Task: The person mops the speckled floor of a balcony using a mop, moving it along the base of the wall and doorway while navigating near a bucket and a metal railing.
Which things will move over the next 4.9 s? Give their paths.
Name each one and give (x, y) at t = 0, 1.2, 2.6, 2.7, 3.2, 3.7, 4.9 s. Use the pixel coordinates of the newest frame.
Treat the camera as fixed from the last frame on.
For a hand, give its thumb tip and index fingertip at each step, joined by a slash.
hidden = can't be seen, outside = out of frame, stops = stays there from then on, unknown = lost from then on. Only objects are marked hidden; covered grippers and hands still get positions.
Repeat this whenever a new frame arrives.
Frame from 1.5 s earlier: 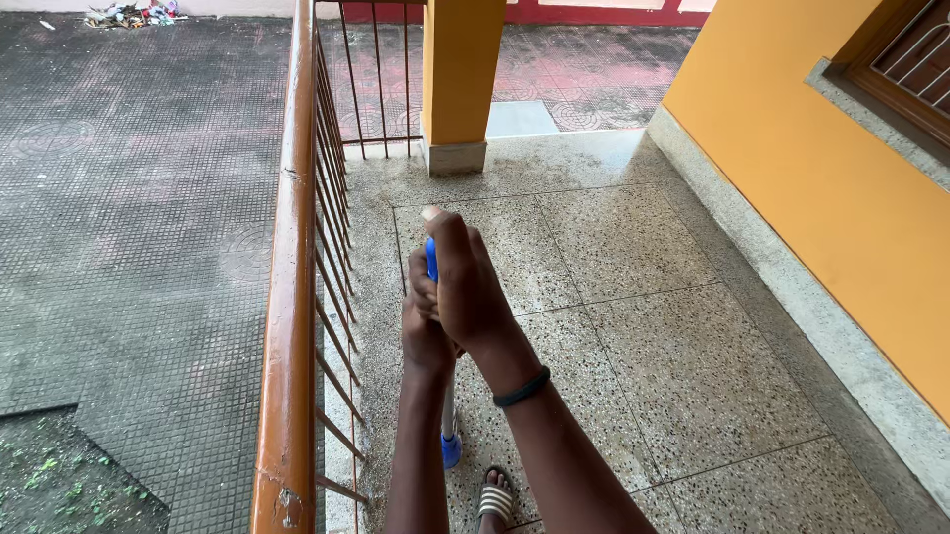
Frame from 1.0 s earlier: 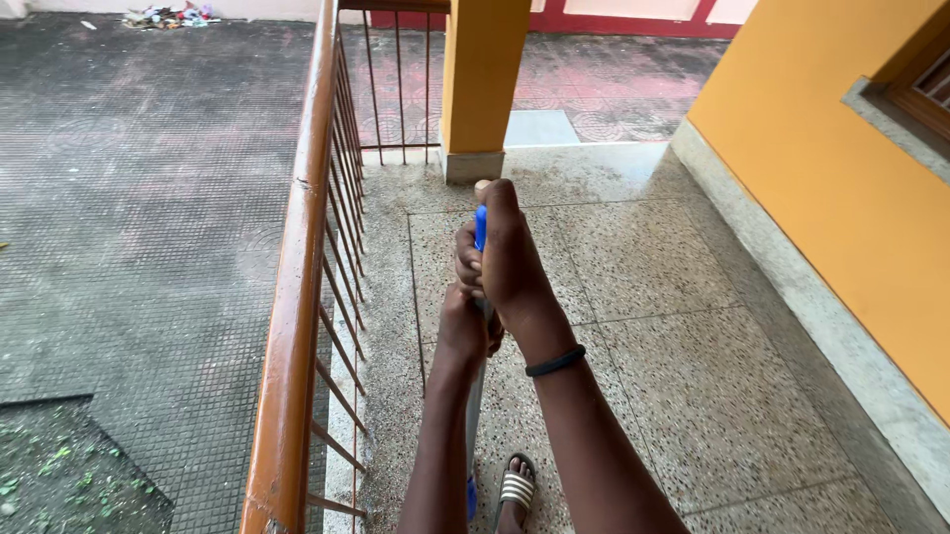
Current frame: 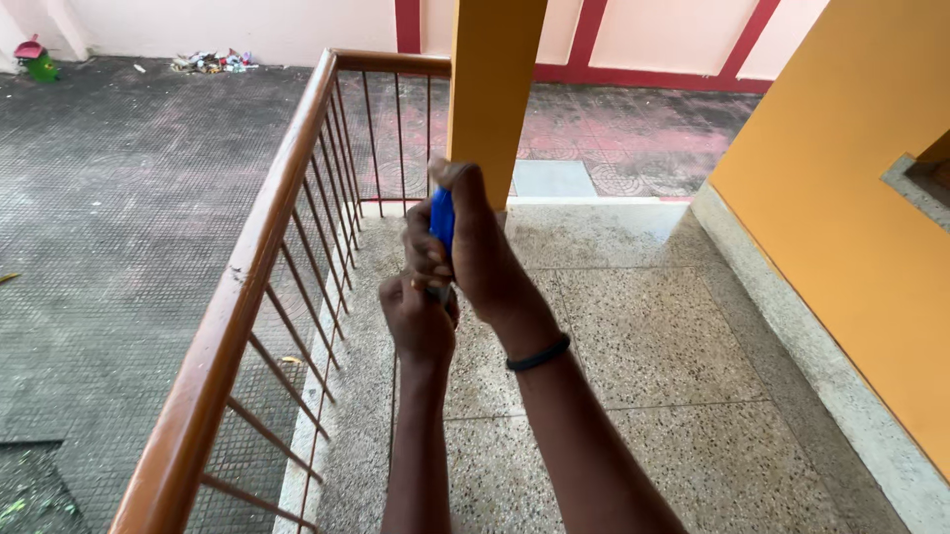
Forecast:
string mop with blue grip: (442, 297) (344, 204) (308, 156) (313, 154) (343, 183) (369, 167) (356, 75)
left hand: (419, 262)/(449, 289) (341, 173)/(357, 192) (308, 147)/(326, 155) (302, 138)/(327, 144) (328, 167)/(342, 189) (352, 152)/(373, 176) (346, 72)/(360, 87)
right hand: (440, 164)/(451, 255) (318, 44)/(336, 120) (283, 67)/(290, 123) (289, 68)/(306, 132) (324, 72)/(344, 141) (357, 42)/(370, 108) outside/(352, 40)

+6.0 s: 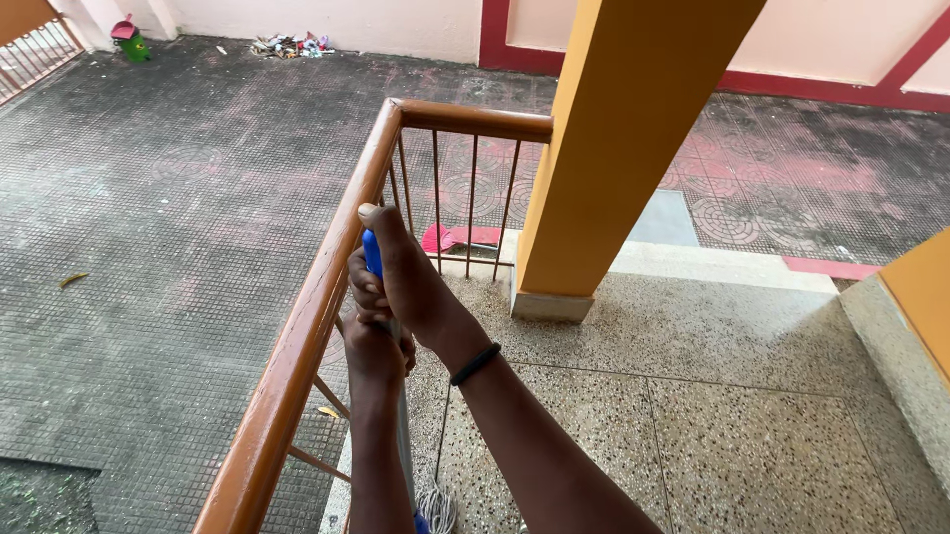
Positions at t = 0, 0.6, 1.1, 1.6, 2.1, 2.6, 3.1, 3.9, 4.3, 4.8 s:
string mop with blue grip: (396, 349) (426, 291) (442, 263) (436, 270) (435, 219) (453, 155) (487, 104) (491, 120) (490, 118) (520, 93)
left hand: (370, 300)/(402, 303) (389, 249)/(420, 259) (399, 236)/(411, 243) (381, 205)/(382, 203) (394, 210)/(414, 215) (424, 165)/(446, 174) (457, 101)/(473, 129) (475, 112)/(489, 109) (475, 110)/(487, 137) (493, 95)/(508, 114)
right hand: (367, 209)/(389, 281) (410, 155)/(423, 233) (431, 166)/(447, 227) (424, 97)/(428, 176) (450, 101)/(453, 165) (466, 53)/(468, 109) (505, 11)/(500, 67) (497, 36)/(496, 85) (500, 17)/(500, 71) outside/(530, 50)

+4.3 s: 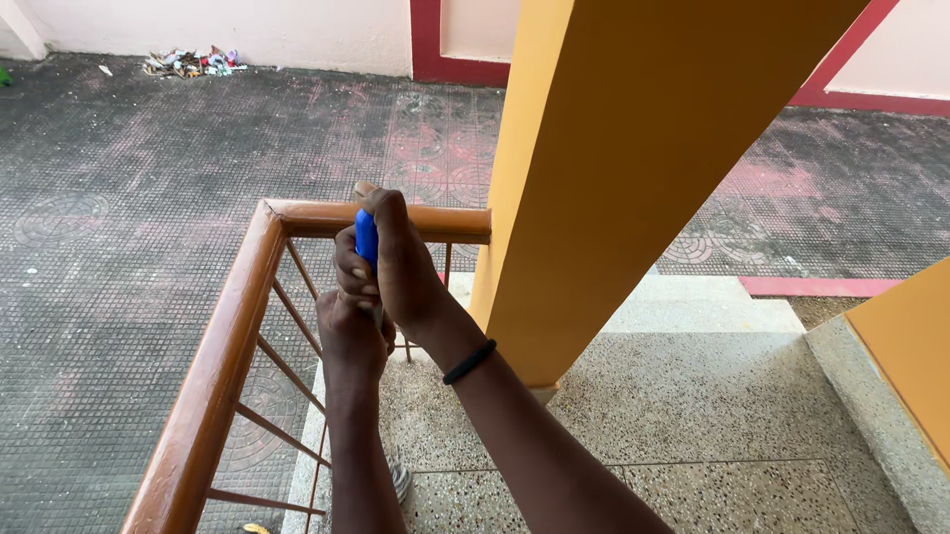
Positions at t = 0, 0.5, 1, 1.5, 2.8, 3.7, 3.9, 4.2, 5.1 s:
string mop with blue grip: (378, 319) (424, 273) (434, 298) (489, 315) (458, 292) (332, 331) (375, 319) (445, 312) (577, 450)
left hand: (361, 280)/(385, 318) (389, 250)/(415, 275) (404, 255)/(424, 274) (489, 268)/(498, 277) (447, 267)/(448, 241) (363, 287)/(349, 276) (401, 281)/(384, 273) (458, 284)/(437, 279) (594, 394)/(599, 419)
right hand: (369, 184)/(380, 266) (429, 150)/(427, 236) (429, 208)/(435, 270) (523, 191)/(510, 262) (483, 200)/(473, 268) (321, 259)/(350, 315) (389, 240)/(410, 303) (489, 234)/(483, 302) (730, 408)/(683, 474)

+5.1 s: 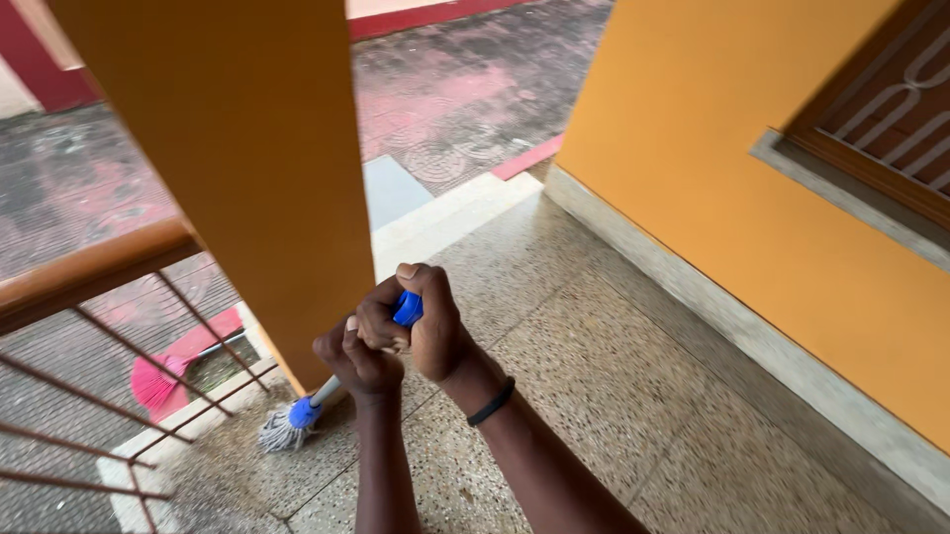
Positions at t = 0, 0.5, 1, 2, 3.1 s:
string mop with blue grip: (346, 371) (438, 342) (455, 267) (440, 195) (581, 150)
left hand: (350, 319)/(374, 337) (436, 294)/(450, 317) (448, 242)/(460, 263) (424, 181)/(428, 193) (567, 128)/(583, 153)
right hand: (407, 260)/(414, 330) (498, 233)/(493, 303) (489, 162)/(480, 224) (462, 73)/(454, 148) (618, 49)/(611, 108)

